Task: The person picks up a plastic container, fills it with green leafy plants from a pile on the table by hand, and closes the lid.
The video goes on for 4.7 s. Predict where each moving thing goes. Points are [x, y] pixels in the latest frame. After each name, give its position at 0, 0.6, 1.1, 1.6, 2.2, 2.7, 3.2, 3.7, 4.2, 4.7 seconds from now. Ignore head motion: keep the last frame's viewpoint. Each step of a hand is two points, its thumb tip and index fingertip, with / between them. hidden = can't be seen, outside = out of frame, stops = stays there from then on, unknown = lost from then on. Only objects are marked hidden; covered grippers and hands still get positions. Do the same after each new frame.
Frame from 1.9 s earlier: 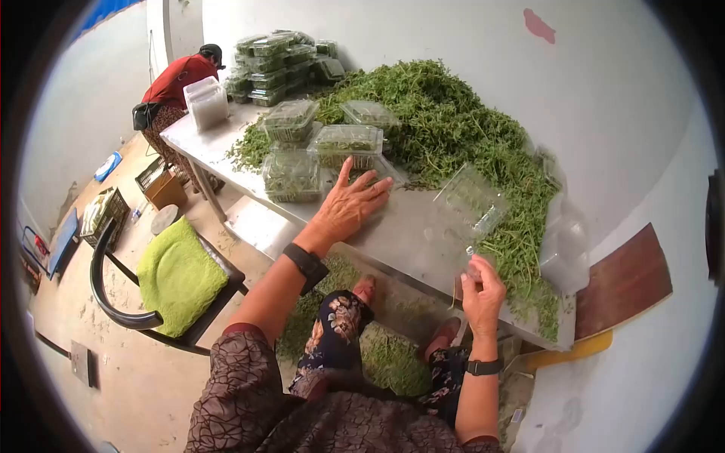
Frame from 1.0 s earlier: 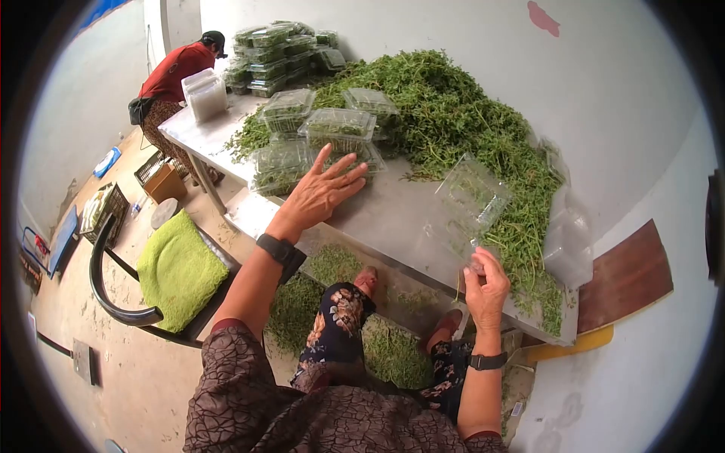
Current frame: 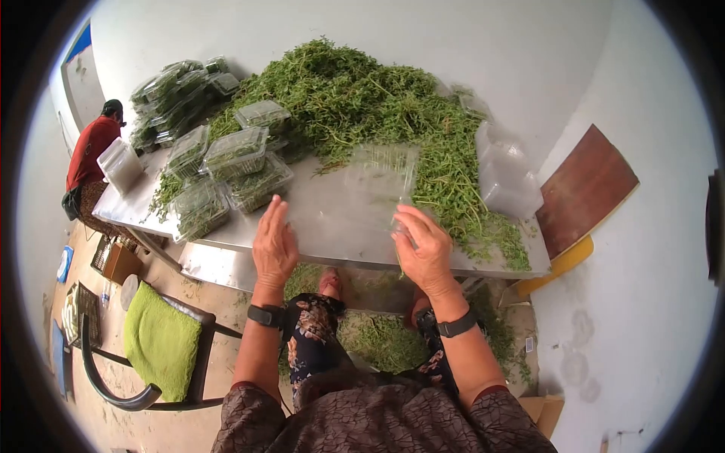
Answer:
clear plastic clamshell container: [379, 187] [365, 185] [361, 178] [354, 183] [330, 179] [331, 181] [329, 183] [325, 180] [328, 183] [335, 181]
handful of leafy greens: hidden hidden hidden hidden [443, 172] [445, 175] [450, 164] [409, 147] [375, 186] [385, 193]
left hand: [284, 231]/[285, 202] [356, 251]/[315, 202] [360, 219]/[321, 186] [334, 208]/[317, 194] [322, 209]/[324, 205] [322, 209]/[327, 208] [322, 205]/[328, 208] [326, 203]/[330, 209] stops
right hand: [397, 233]/[400, 214] [338, 201]/[351, 200] [328, 216]/[339, 201] [386, 234]/[389, 217] [425, 182]/[441, 143] [438, 176]/[435, 166] [464, 119]/[468, 116] [417, 97]/[419, 97] [402, 165]/[403, 169] [402, 212]/[410, 201]

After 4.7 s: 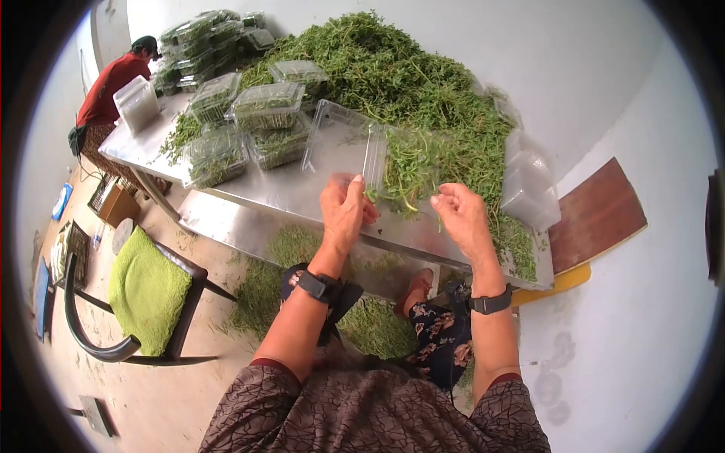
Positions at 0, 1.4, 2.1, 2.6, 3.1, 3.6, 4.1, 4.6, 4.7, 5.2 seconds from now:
clear plastic clamshell container: [374, 153] [383, 178] [383, 183] [386, 190] stops
thin leafy sprig: hidden [447, 202] [488, 203] [466, 221] [428, 215] [404, 248] [389, 245] [395, 263] [402, 263] [392, 254]
left hand: [360, 175]/[360, 184] [342, 181]/[370, 206] [389, 209]/[378, 222] [406, 244]/[406, 237] [402, 219]/[422, 202] [427, 254]/[443, 241] [409, 249]/[416, 266] [403, 260]/[416, 271] [411, 269]/[425, 275] [428, 264]/[435, 272]
right hand: [431, 198]/[439, 190] [444, 213]/[437, 213] [485, 219]/[478, 215] [464, 243]/[457, 238] [430, 266]/[423, 262] [424, 273]/[418, 250] [424, 283]/[417, 284] [475, 260]/[465, 257] [475, 262]/[463, 258] [456, 266]/[445, 258]

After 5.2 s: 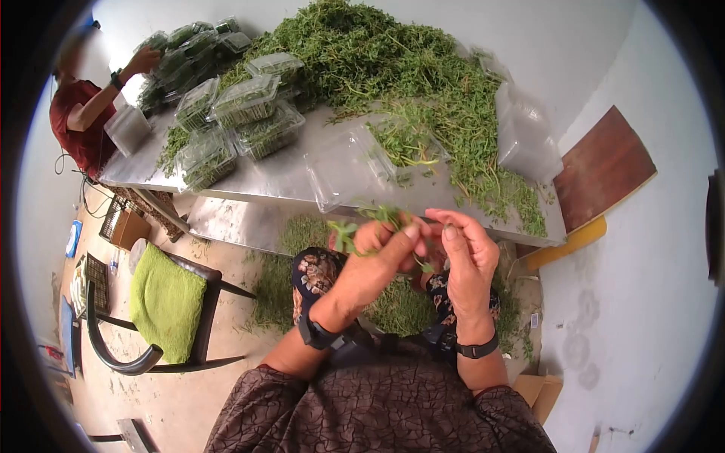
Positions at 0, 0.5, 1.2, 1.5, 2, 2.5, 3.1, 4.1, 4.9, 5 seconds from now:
handful of leafy greens: [406, 142] [406, 142] [406, 144] [418, 121] [437, 121] [450, 132] [458, 151] [383, 194] [373, 209] [373, 209]
thin leafy sprig: [379, 221] [370, 129] [375, 142] [369, 136] hidden hidden hidden hidden hidden hidden
left hand: [418, 226]/[428, 235] [394, 132]/[398, 142] [387, 145]/[392, 160] [382, 133]/[389, 152] [403, 141]/[396, 121] [382, 139]/[384, 97] [398, 139]/[388, 139] [392, 193]/[404, 171] [386, 210]/[396, 191] [384, 209]/[397, 195]
right hand: [449, 225]/[436, 218] [443, 173]/[449, 160] [449, 136]/[451, 134] [486, 120]/[477, 119] [523, 150]/[511, 142] [527, 170]/[515, 161] [534, 186]/[523, 176] [462, 224]/[474, 192] [421, 257]/[421, 255] [415, 261]/[424, 266]

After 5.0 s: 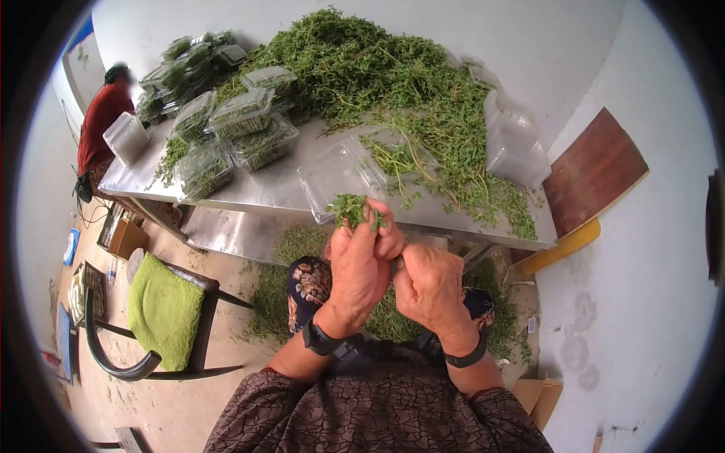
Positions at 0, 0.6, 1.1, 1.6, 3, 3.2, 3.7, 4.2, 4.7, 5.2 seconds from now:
handful of leafy greens: [360, 215] [368, 221] [391, 278] [366, 218] [394, 164] [405, 162] [411, 161] stops
long curved green stem: hidden hidden hidden [427, 152] [435, 114] [451, 108] [486, 96] [485, 112] [487, 112] [476, 157]
left hand: [371, 215]/[383, 202] [378, 234]/[383, 230] [395, 286]/[408, 301] [378, 231]/[390, 233] [394, 172]/[399, 152] [398, 199]/[414, 169] [390, 149]/[403, 125] [408, 150]/[407, 115] [459, 138]/[449, 108] [438, 179]/[435, 153]
right hand: [404, 265]/[412, 270] [408, 286]/[409, 301] [411, 280]/[421, 279] [483, 188]/[473, 182] [472, 143]/[463, 141] [486, 142]/[477, 138] [520, 148]/[510, 138] [514, 164]/[505, 156] [531, 190]/[516, 176] [530, 221]/[516, 207]

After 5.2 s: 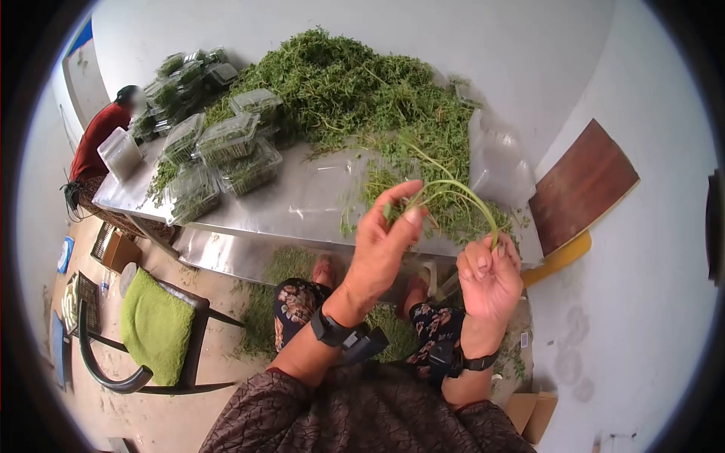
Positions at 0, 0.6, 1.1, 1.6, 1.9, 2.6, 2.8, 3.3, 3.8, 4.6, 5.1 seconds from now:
long curved green stem: [447, 187] [348, 252] [354, 269] [379, 245] [352, 256] [335, 283] [342, 282] [387, 256] hidden hidden hidden
left hand: [411, 208]/[411, 181] [308, 184]/[331, 186] [325, 198]/[350, 205] [320, 216]/[343, 189] [387, 296]/[407, 267] [370, 315]/[378, 305] [378, 314]/[383, 306] [393, 237]/[405, 229] [395, 182]/[416, 161] [354, 210]/[368, 200] [347, 211]/[354, 193]
right hand: [506, 248]/[491, 234] [427, 275]/[424, 261] [386, 288]/[375, 280] [406, 287]/[402, 281] [407, 292]/[408, 290] [405, 313]/[409, 314] [408, 310]/[406, 312] [423, 291]/[416, 299] [435, 294]/[428, 299] [447, 271]/[436, 275] [438, 261]/[436, 252]

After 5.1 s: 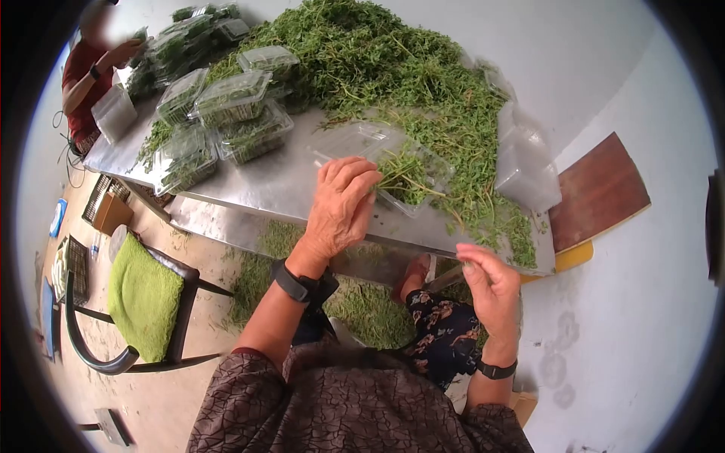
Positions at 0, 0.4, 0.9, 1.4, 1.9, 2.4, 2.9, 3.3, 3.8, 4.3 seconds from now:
right hand: [463, 265]/[461, 254] [440, 211]/[444, 199] [437, 199]/[440, 194] [458, 193]/[464, 198] [438, 192]/[444, 195] [419, 183]/[418, 175] [416, 182]/[419, 182] [448, 167]/[444, 152] [434, 181]/[432, 174] [428, 175]/[424, 172]

